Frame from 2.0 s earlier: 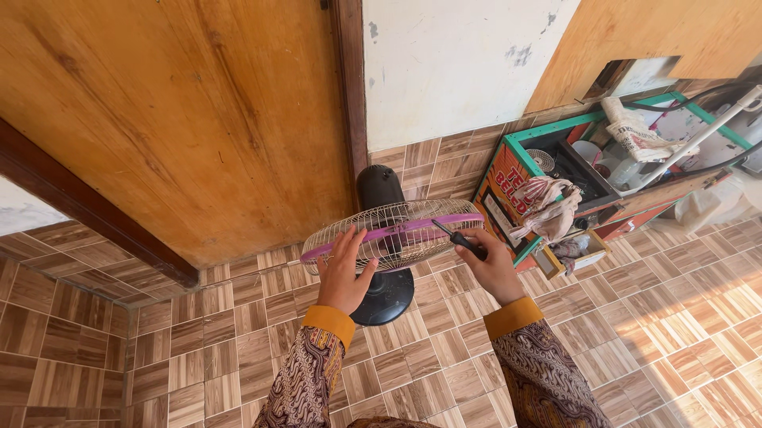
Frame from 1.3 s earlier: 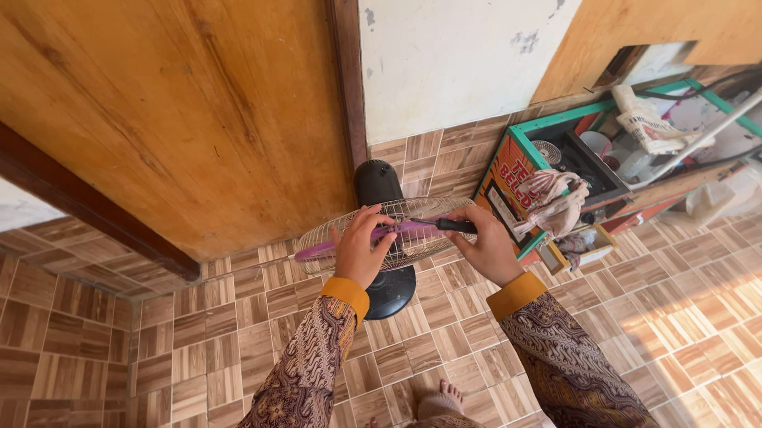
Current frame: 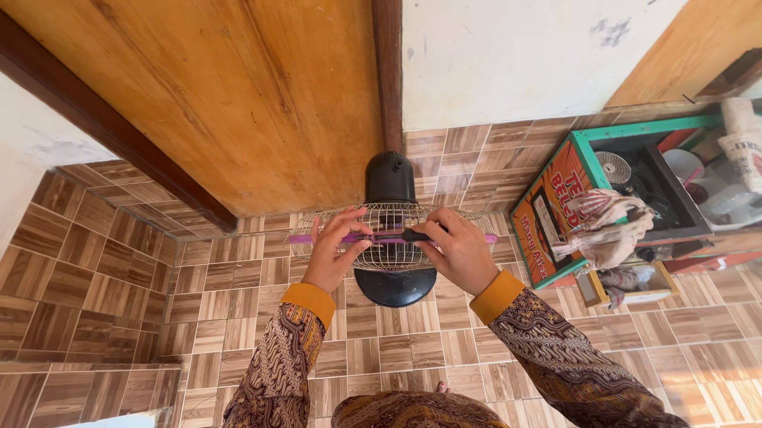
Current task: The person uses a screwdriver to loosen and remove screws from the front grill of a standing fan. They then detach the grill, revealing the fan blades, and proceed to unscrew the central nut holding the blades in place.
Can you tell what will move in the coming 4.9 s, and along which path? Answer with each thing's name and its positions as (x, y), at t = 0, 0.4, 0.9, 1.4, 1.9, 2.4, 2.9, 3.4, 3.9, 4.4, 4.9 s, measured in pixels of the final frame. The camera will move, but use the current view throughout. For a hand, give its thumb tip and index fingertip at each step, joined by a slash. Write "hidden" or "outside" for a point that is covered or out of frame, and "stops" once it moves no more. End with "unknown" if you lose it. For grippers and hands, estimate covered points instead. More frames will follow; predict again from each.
black-handled screwdriver: (410, 235) (408, 237) (406, 237) (411, 237) (410, 237) (409, 238) (407, 236) (416, 236) (419, 236) (426, 240) (419, 234)
right hand: (418, 244)/(419, 230) (413, 247)/(414, 228) (412, 245)/(423, 234) (418, 237)/(434, 235) (414, 245)/(425, 237) (413, 250)/(425, 239) (415, 246)/(426, 233) (420, 246)/(431, 234) (422, 248)/(426, 230) (426, 233)/(446, 251) (422, 240)/(429, 233)

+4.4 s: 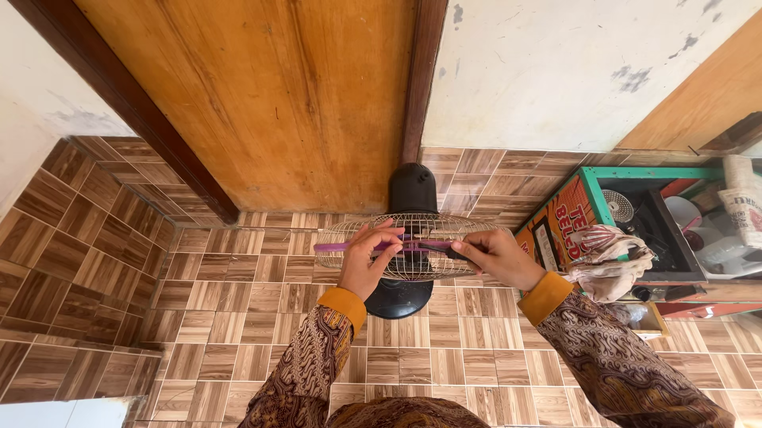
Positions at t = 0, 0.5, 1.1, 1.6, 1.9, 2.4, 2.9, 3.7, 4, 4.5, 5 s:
right hand: (453, 245)/(469, 265) (450, 250)/(457, 245) (448, 259)/(459, 251) (443, 259)/(456, 265) (448, 264)/(451, 238) (451, 258)/(450, 240) (457, 253)/(450, 233) (459, 257)/(448, 241) (455, 247)/(461, 257) (456, 251)/(461, 236) (449, 256)/(457, 249)

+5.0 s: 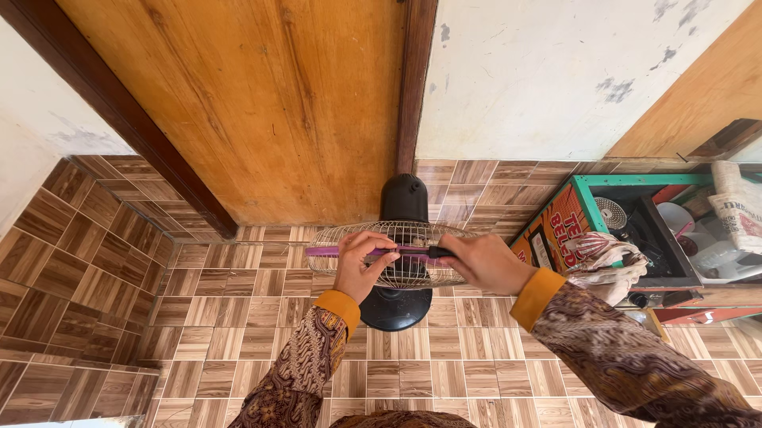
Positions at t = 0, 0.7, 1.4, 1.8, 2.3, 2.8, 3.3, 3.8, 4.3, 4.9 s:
right hand: (440, 263)/(448, 255) (444, 271)/(447, 271) (443, 262)/(451, 256) (456, 258)/(446, 246) (446, 268)/(447, 265) (459, 260)/(442, 243) (451, 265)/(448, 258) (451, 264)/(435, 254) (445, 266)/(455, 251) (438, 262)/(451, 258)

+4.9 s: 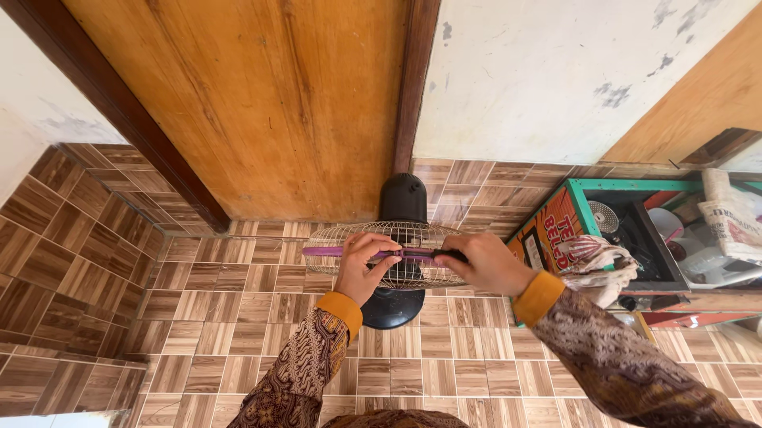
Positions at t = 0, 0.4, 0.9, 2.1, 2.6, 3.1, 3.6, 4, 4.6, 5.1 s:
right hand: (436, 261)/(449, 258) (444, 264)/(448, 248) (437, 264)/(437, 241) (427, 272)/(455, 255) (450, 261)/(449, 241) (433, 264)/(438, 251) (448, 260)/(437, 233) (445, 262)/(431, 240) (436, 259)/(429, 238) (432, 256)/(435, 230)

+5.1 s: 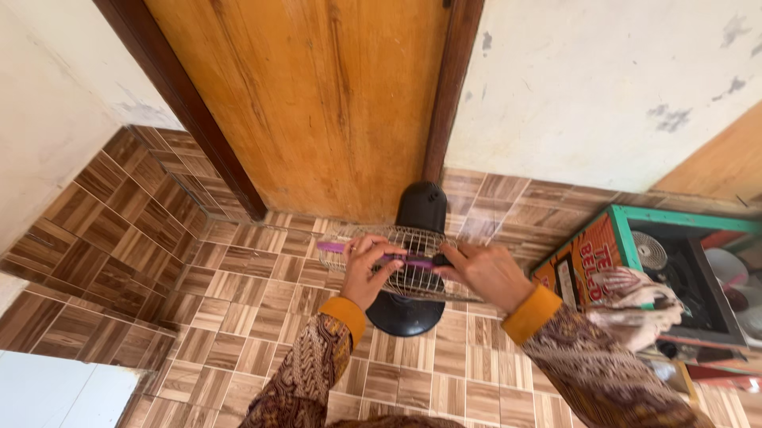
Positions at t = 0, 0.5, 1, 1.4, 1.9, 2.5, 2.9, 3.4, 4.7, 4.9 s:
right hand: (437, 272)/(445, 247) (459, 275)/(436, 252) (444, 270)/(442, 259) (440, 276)/(442, 258) (443, 269)/(446, 252) (442, 271)/(446, 253) (434, 278)/(457, 264) (439, 273)/(450, 257) (453, 271)/(448, 257) (455, 262)/(445, 250)

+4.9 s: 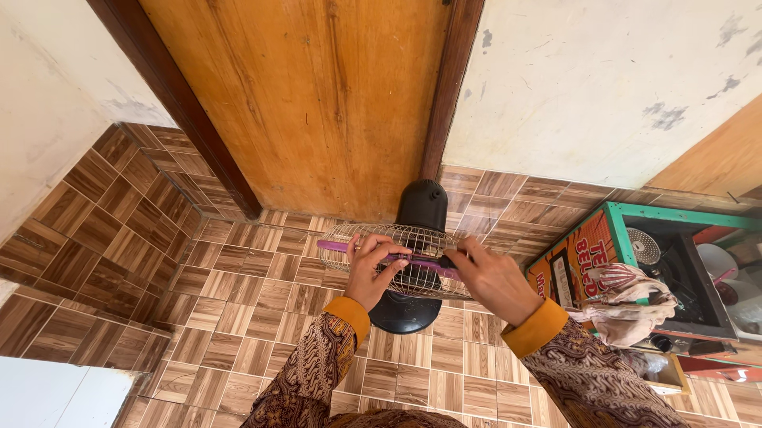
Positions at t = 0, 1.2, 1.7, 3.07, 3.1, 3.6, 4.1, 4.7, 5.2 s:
right hand: (459, 260)/(449, 248) (463, 264)/(454, 256) (452, 268)/(458, 255) (454, 267)/(451, 251) (457, 265)/(450, 251) (452, 268)/(451, 255) (441, 275)/(450, 256) (461, 271)/(453, 257) (464, 270)/(446, 254)

